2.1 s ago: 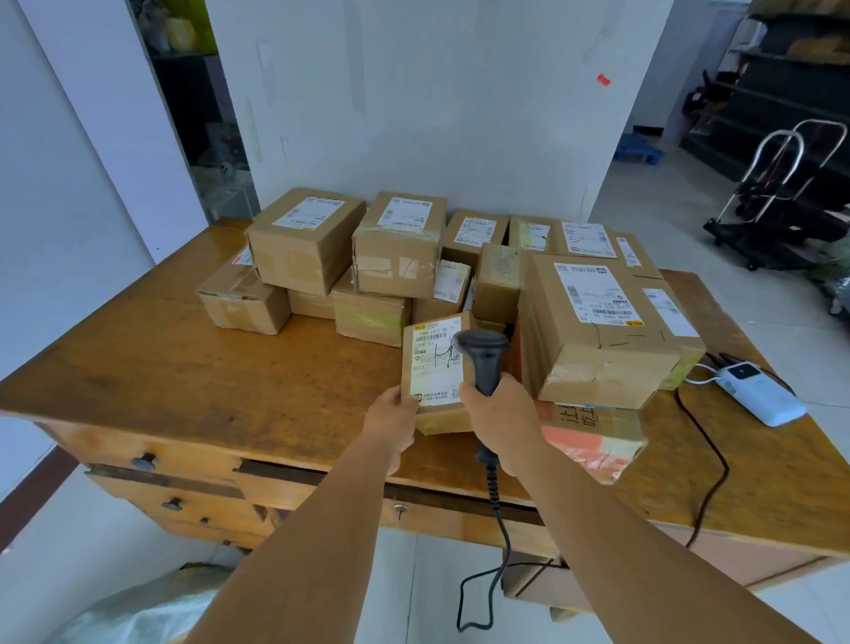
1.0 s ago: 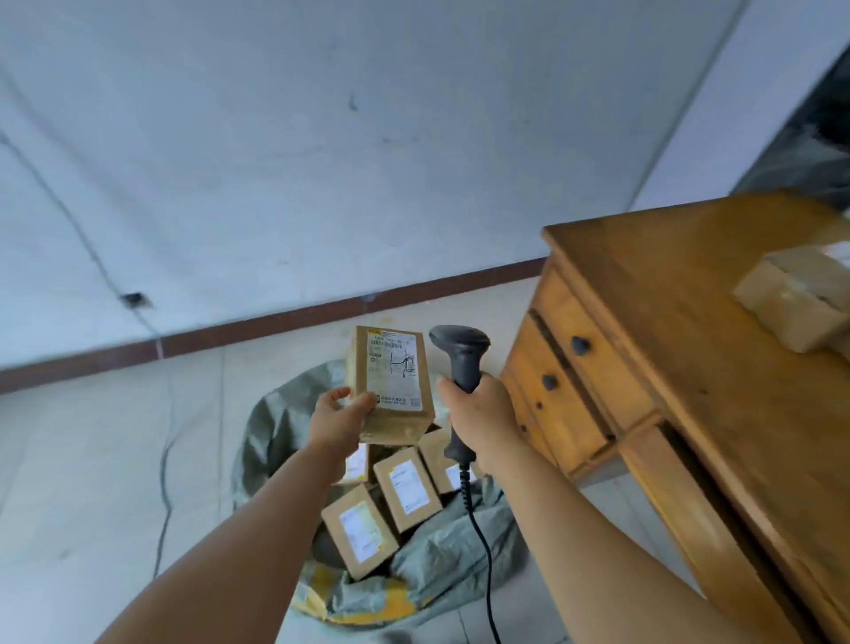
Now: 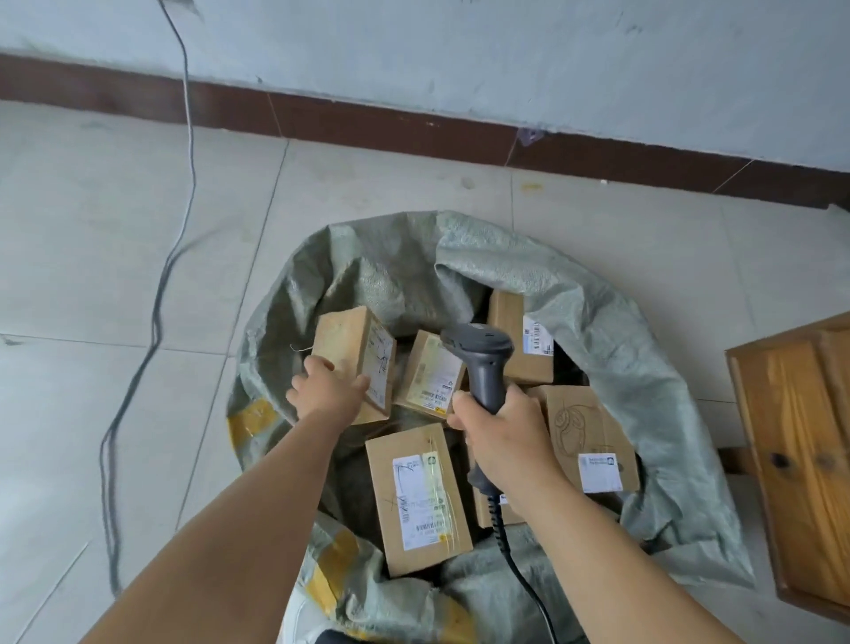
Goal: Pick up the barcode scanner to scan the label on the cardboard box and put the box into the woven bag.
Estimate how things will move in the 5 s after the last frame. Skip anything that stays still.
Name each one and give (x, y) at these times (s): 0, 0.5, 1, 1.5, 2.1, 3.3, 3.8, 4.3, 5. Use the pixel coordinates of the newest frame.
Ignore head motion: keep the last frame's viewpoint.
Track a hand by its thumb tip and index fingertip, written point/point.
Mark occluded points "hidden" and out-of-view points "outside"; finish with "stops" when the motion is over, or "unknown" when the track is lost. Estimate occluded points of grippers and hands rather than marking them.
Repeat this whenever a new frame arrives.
black corded barcode scanner: (485, 388) (568, 407) hidden hidden hidden hidden hidden hidden hidden
small cardboard box with scribbled label: (353, 363) (356, 394) stops
left hand: (362, 376)/(326, 370) (413, 378)/(395, 357) unknown
right hand: (457, 395)/(462, 402) (546, 409)/(543, 417) unknown

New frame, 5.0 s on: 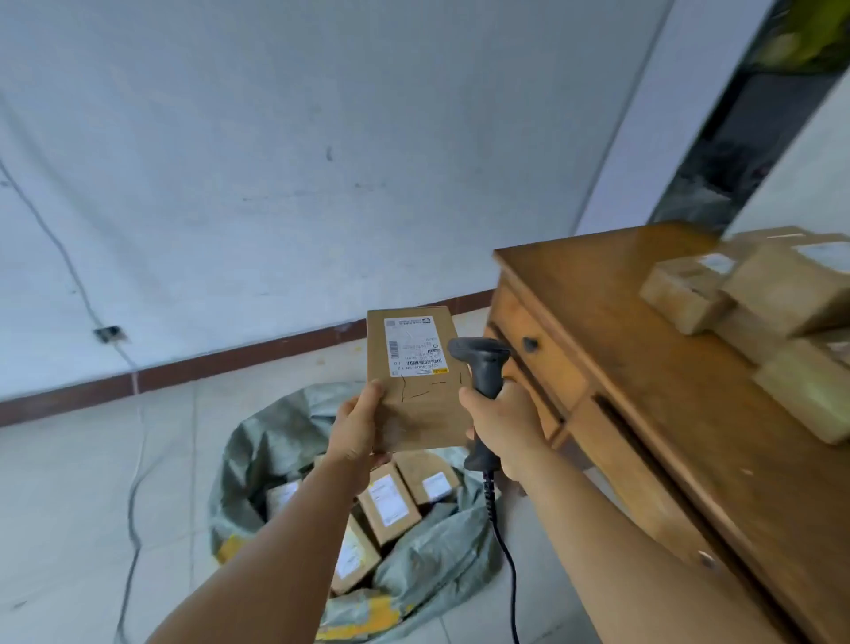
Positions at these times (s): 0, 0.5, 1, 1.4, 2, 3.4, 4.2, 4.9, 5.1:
black corded barcode scanner: (485, 388) (356, 413) (336, 464) (314, 503) (313, 508) outside outside outside outside
large cardboard box with white and yellow label: (416, 376) (287, 463) (302, 499) (272, 563) (282, 552) hidden hidden hidden hidden
left hand: (379, 385)/(378, 396) (263, 454)/(259, 478) (285, 509)/(298, 522) (253, 580)/(265, 584) (271, 561)/(255, 563) (770, 443)/(745, 430) outside outside outside
right hand: (463, 394)/(483, 408) (340, 421)/(348, 427) (325, 470)/(332, 475) (305, 509)/(310, 511) (303, 512)/(309, 515) outside outside outside outside

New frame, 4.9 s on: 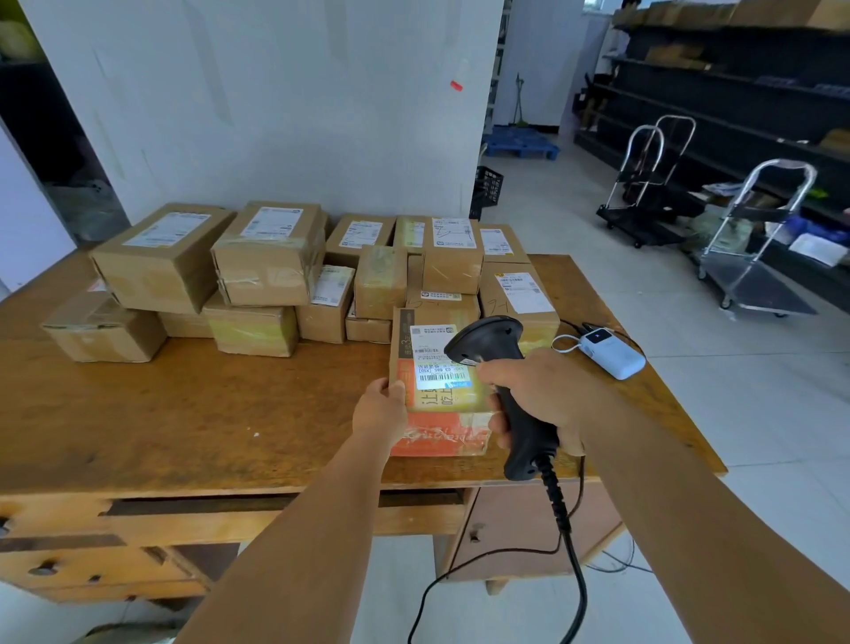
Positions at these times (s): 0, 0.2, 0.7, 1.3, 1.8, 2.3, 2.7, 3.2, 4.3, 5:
black corded barcode scanner: (507, 385) (505, 381) (496, 384) (350, 459) outside outside outside outside (120, 449) (306, 220)
orange and brown cardboard box: (440, 382) (440, 382) (435, 381) (262, 470) outside outside outside outside hidden hidden
left hand: (396, 379)/(388, 377) (395, 378)/(387, 376) (392, 381)/(404, 398) (211, 500)/(214, 504) outside outside outside outside (33, 457)/(60, 451) (220, 245)/(193, 246)
right hand: (476, 379)/(484, 394) (475, 375)/(484, 393) (477, 381)/(491, 393) (319, 463)/(341, 472) outside outside outside outside (75, 458)/(103, 464) (278, 216)/(281, 227)

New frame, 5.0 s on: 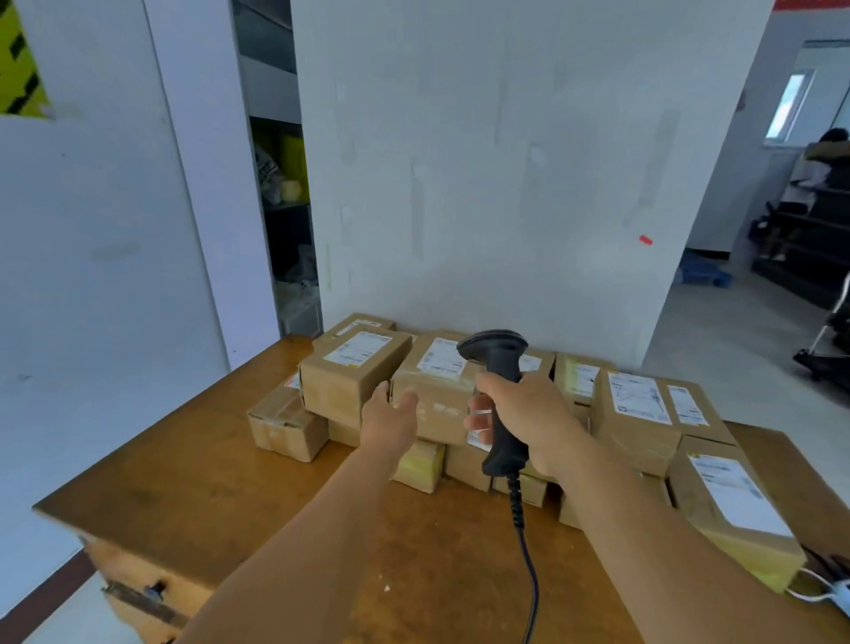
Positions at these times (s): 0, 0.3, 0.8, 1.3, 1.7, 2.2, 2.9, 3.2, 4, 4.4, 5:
black corded barcode scanner: (502, 389) (482, 359) (476, 352) (474, 357) (482, 371) (487, 393) outside outside outside outside (366, 570)
taped cardboard box with white label: (438, 385) (438, 385) (449, 385) (448, 383) (436, 378) (423, 378) outside outside outside outside hidden
left hand: (406, 385)/(381, 377) (406, 364)/(387, 363) (419, 379)/(409, 391) (421, 379)/(414, 394) (417, 377)/(418, 405) (392, 389)/(389, 394) outside outside outside outside (266, 561)/(256, 553)
right hand: (476, 383)/(475, 391) (457, 347)/(462, 356) (449, 344)/(458, 352) (449, 348)/(456, 356) (472, 363)/(477, 376) (470, 386)/(480, 407) outside outside outside outside (337, 566)/(343, 574)

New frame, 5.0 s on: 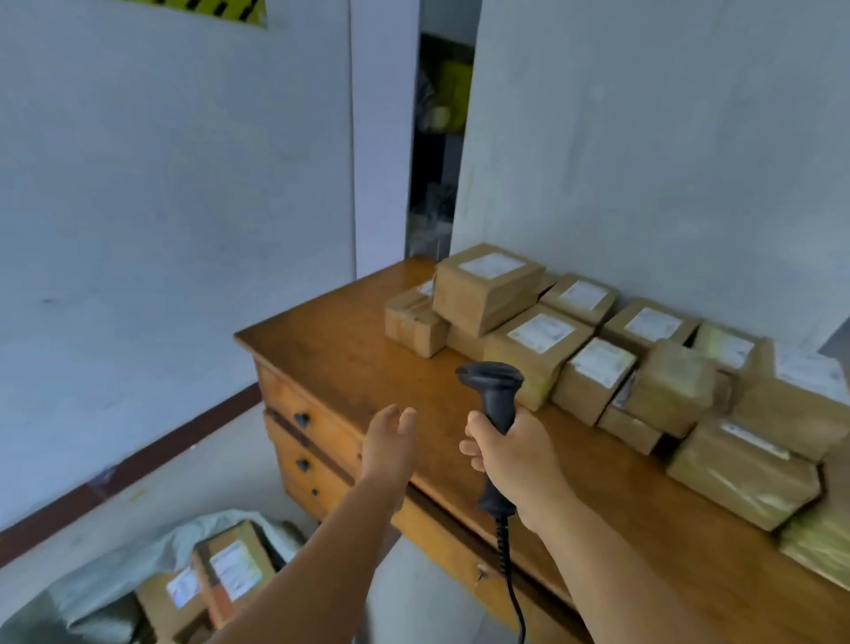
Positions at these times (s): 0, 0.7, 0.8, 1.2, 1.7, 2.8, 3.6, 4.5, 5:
black corded barcode scanner: (497, 421) (528, 256) (525, 249) (525, 250) (509, 251) (444, 306) (221, 568) (294, 595) (302, 610)
long cardboard box with white and yellow label: (486, 287) (486, 287) (486, 287) (479, 294) (476, 292) (387, 299) (141, 617) outside outside
left hand: (407, 400)/(395, 397) (458, 256)/(433, 249) (457, 254)/(441, 250) (456, 266)/(454, 283) (450, 271)/(447, 282) (349, 310)/(349, 313) (141, 634)/(110, 618) outside outside
right hand: (474, 409)/(475, 419) (510, 248)/(507, 265) (507, 246)/(505, 260) (504, 244)/(505, 254) (487, 242)/(489, 253) (421, 306)/(433, 321) (202, 578)/(218, 587) (280, 596)/(288, 603) (289, 612)/(297, 617)

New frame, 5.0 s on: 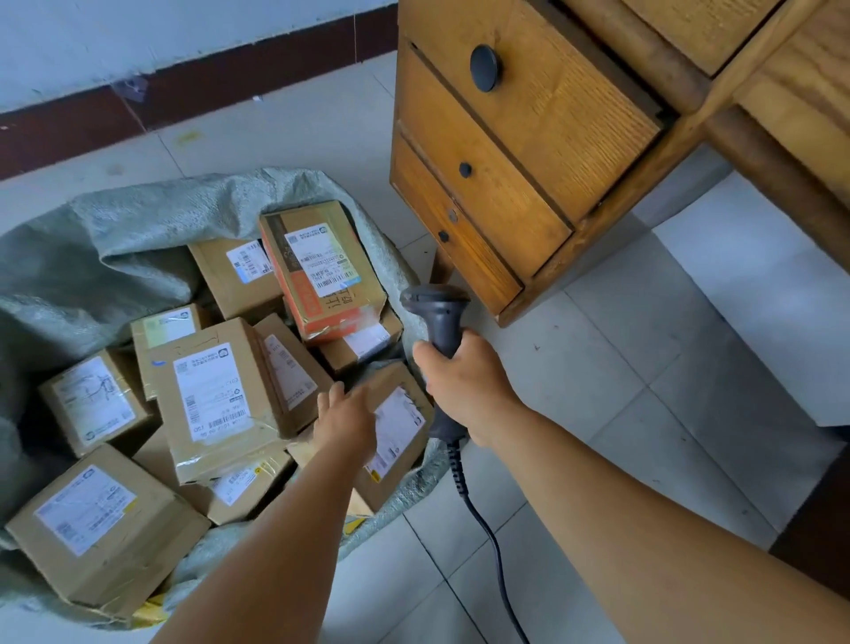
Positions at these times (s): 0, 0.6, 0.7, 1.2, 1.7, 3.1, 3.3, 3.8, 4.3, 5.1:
black corded barcode scanner: (442, 347) outside hidden hidden hidden hidden hidden hidden hidden hidden
long cardboard box with white and yellow label: (381, 436) (340, 492) stops
left hand: (366, 411)/(363, 380) (451, 135)/(409, 116) outside unknown
right hand: (419, 342)/(428, 353) outside unknown

